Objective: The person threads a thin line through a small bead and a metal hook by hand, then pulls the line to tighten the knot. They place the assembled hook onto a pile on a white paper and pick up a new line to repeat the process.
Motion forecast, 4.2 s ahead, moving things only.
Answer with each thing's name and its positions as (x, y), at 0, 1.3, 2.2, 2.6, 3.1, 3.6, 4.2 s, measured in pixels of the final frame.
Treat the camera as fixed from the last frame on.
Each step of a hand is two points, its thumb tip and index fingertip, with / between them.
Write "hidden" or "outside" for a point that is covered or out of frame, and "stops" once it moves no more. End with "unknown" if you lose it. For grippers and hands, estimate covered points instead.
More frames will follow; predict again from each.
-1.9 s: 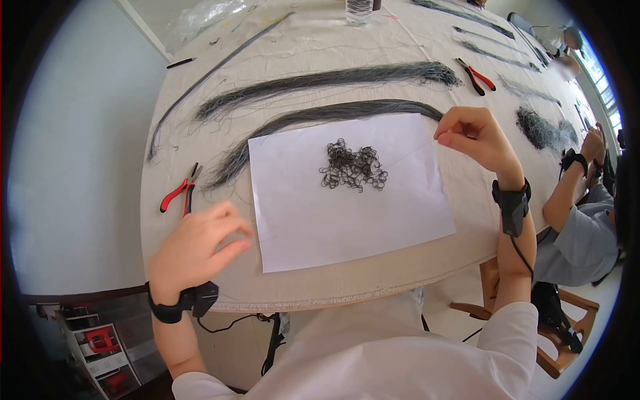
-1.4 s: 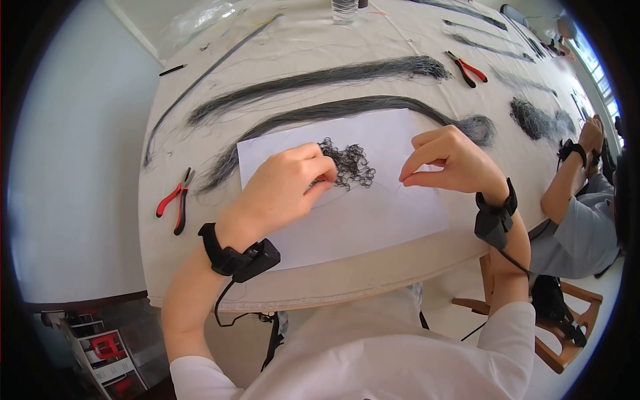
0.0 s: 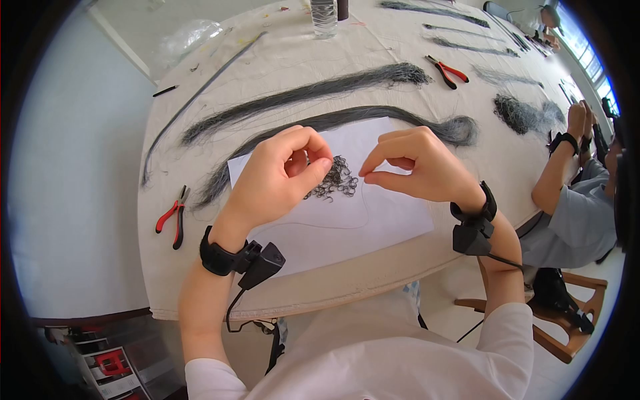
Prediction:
thin gray fishing line: (345, 228) (288, 229) (270, 228) (267, 231) (294, 146) (225, 225) (231, 221)
small metal fishhook: (332, 162) (273, 136) (276, 143) (283, 156) (305, 172) (229, 153) (225, 155)
left hand: (323, 169)/(321, 164) (264, 138)/(255, 136) (260, 129)/(287, 138) (275, 160)/(288, 159) (294, 169)/(298, 168) (216, 155)/(225, 162) (209, 159)/(216, 164)
right hand: (372, 182)/(368, 174) (283, 130)/(290, 146) (296, 138)/(294, 125) (299, 150)/(296, 134) (294, 106)/(299, 106) (339, 79)/(327, 68) (333, 96)/(337, 96)

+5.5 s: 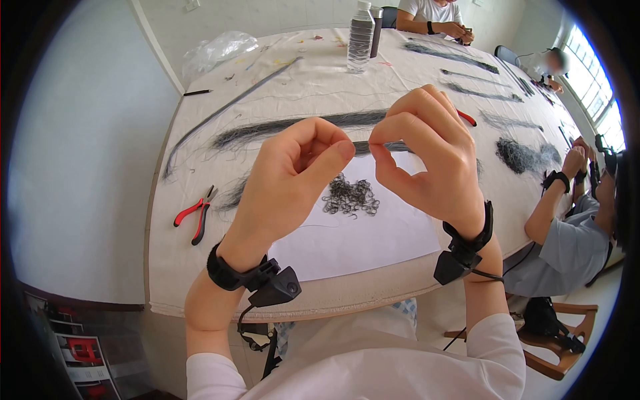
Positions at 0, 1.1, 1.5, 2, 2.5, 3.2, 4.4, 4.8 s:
thin gray fishing line: (318, 226) (318, 226) (328, 207) (341, 180) (356, 151) (340, 77) (391, 80) (361, 119)
small metal fishhook: (355, 148) (357, 148) (356, 147) (355, 143) (354, 148) (288, 102) (283, 120) (313, 127)
left hand: (351, 147)/(348, 151) (348, 154)/(341, 146) (335, 143)/(352, 143) (344, 148)/(339, 151) (341, 146)/(337, 148) (280, 98)/(280, 109) (277, 117)/(274, 127) (308, 130)/(303, 137)
right hand: (390, 149)/(387, 142) (374, 149)/(371, 142) (380, 147)/(377, 140) (379, 147)/(378, 141) (323, 216)/(301, 175) (551, 87)/(552, 104) (512, 73)/(500, 68) (492, 90)/(479, 71)

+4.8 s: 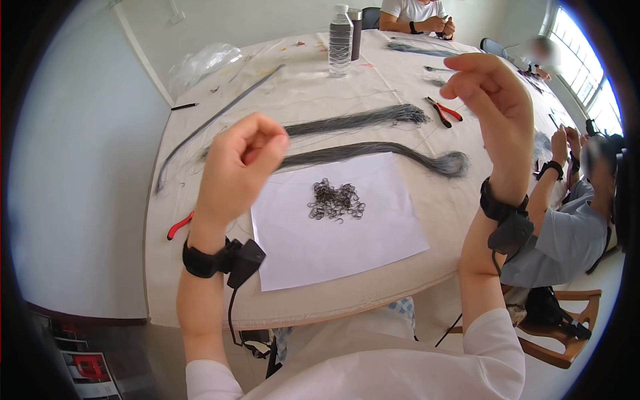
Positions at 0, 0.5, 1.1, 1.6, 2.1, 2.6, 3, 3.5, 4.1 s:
thin gray fishing line: (330, 126) (358, 198) (351, 199) (341, 183) (343, 184) (343, 184) (341, 178) (340, 181) (289, 217)
small metal fishhook: (287, 137) (337, 184) (334, 181) (335, 174) (337, 175) (338, 176) (331, 174) stops
left hand: (282, 141)/(278, 148) (320, 189)/(316, 188) (320, 186)/(316, 188) (319, 180)/(316, 182) (321, 185)/(322, 179) (320, 182)/(322, 180) (326, 191)/(326, 171) (324, 185)/(324, 175) (312, 184)/(316, 180)
right hand: (465, 83)/(451, 65) (362, 177)/(354, 164) (358, 180)/(347, 167) (355, 178)/(349, 164) (360, 177)/(350, 167) (359, 174)/(350, 164) (362, 168)/(354, 164) (356, 175)/(352, 170) (355, 173)/(349, 169)

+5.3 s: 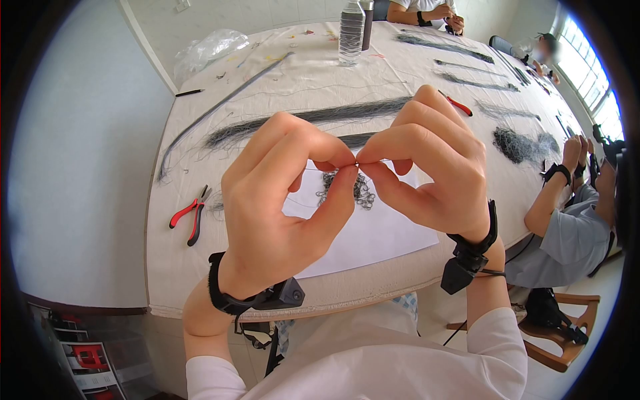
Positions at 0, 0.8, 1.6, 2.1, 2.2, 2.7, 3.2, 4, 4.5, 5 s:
thin gray fishing line: (302, 204) (378, 169) (342, 157) (387, 186) (395, 192) (395, 174) (369, 158) (381, 157) (396, 174) (362, 188)
small metal fishhook: (357, 165) (363, 180) (334, 142) (374, 185) (377, 191) (356, 182) (339, 163) (351, 160) (356, 166) (361, 172)
left hand: (333, 171)/(337, 168) (339, 187)/(339, 183) (324, 145)/(327, 140) (343, 185)/(348, 185) (346, 192)/(350, 191) (330, 189)/(330, 184) (312, 165)/(318, 165) (321, 159)/(332, 161) (331, 165)/(347, 165) (345, 173)/(353, 168)
right hand: (379, 161)/(373, 156) (400, 135)/(381, 140) (368, 168)/(363, 169) (393, 160)/(391, 152) (386, 164)/(386, 154) (369, 175)/(362, 175) (364, 196)/(355, 187) (389, 225)/(368, 185) (402, 224)/(381, 174) (393, 182)/(384, 154)

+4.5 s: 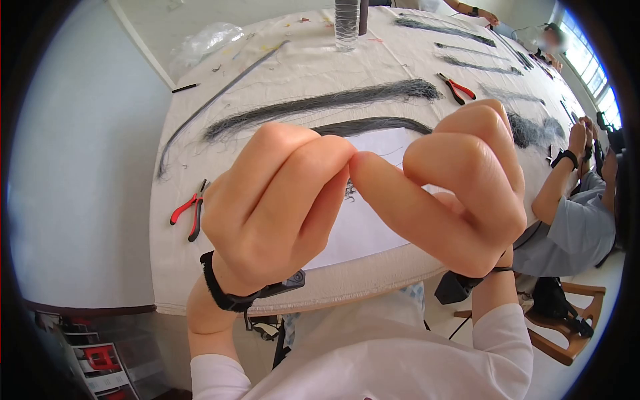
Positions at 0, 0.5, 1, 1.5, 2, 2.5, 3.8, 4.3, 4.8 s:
thin gray fishing line: (392, 160) (354, 176) (315, 192) (379, 149) (383, 148) hidden (366, 167) (381, 174) (377, 162)
small metal fishhook: (346, 153) (352, 159) (358, 165) (346, 161) (354, 156) (374, 168) (364, 166) (367, 173) (362, 160)
left hand: (320, 153)/(337, 151) (337, 160)/(344, 155) (330, 167)/(336, 164) (323, 159)/(325, 158) (318, 155)/(332, 153) (329, 169)/(349, 161) (324, 162)/(334, 161) (334, 167)/(333, 169) (322, 153)/(331, 154)
right hand: (401, 214)/(374, 160) (391, 169)/(375, 138) (402, 178)/(391, 153) (384, 205)/(369, 183) (388, 216)/(369, 171) (394, 166)/(389, 135) (398, 175)/(394, 163) (369, 155)/(361, 149) (379, 178)/(378, 178)

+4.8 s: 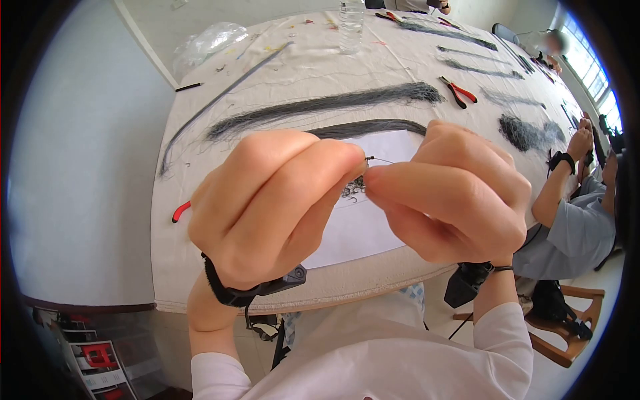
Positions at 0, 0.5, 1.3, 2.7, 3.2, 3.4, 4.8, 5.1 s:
thin gray fishing line: (384, 160) (369, 170) (372, 158) (370, 169) (365, 166) (362, 159) (367, 166) (379, 171)
small metal fishhook: (369, 158) (374, 170) (381, 175) (362, 161) (367, 171) (368, 170) (362, 163) (361, 165)
left hand: (331, 150)/(340, 151) (345, 165)/(341, 162) (351, 168)/(349, 167) (336, 155)/(329, 151) (335, 167)/(334, 163) (343, 165)/(335, 160) (348, 162)/(344, 157) (339, 162)/(342, 155)
right hand: (385, 177)/(385, 175) (378, 151)/(370, 145) (388, 136)/(381, 131) (366, 175)/(362, 174) (395, 151)/(391, 144) (377, 145)/(371, 137) (363, 171)/(362, 167) (364, 190)/(367, 181)

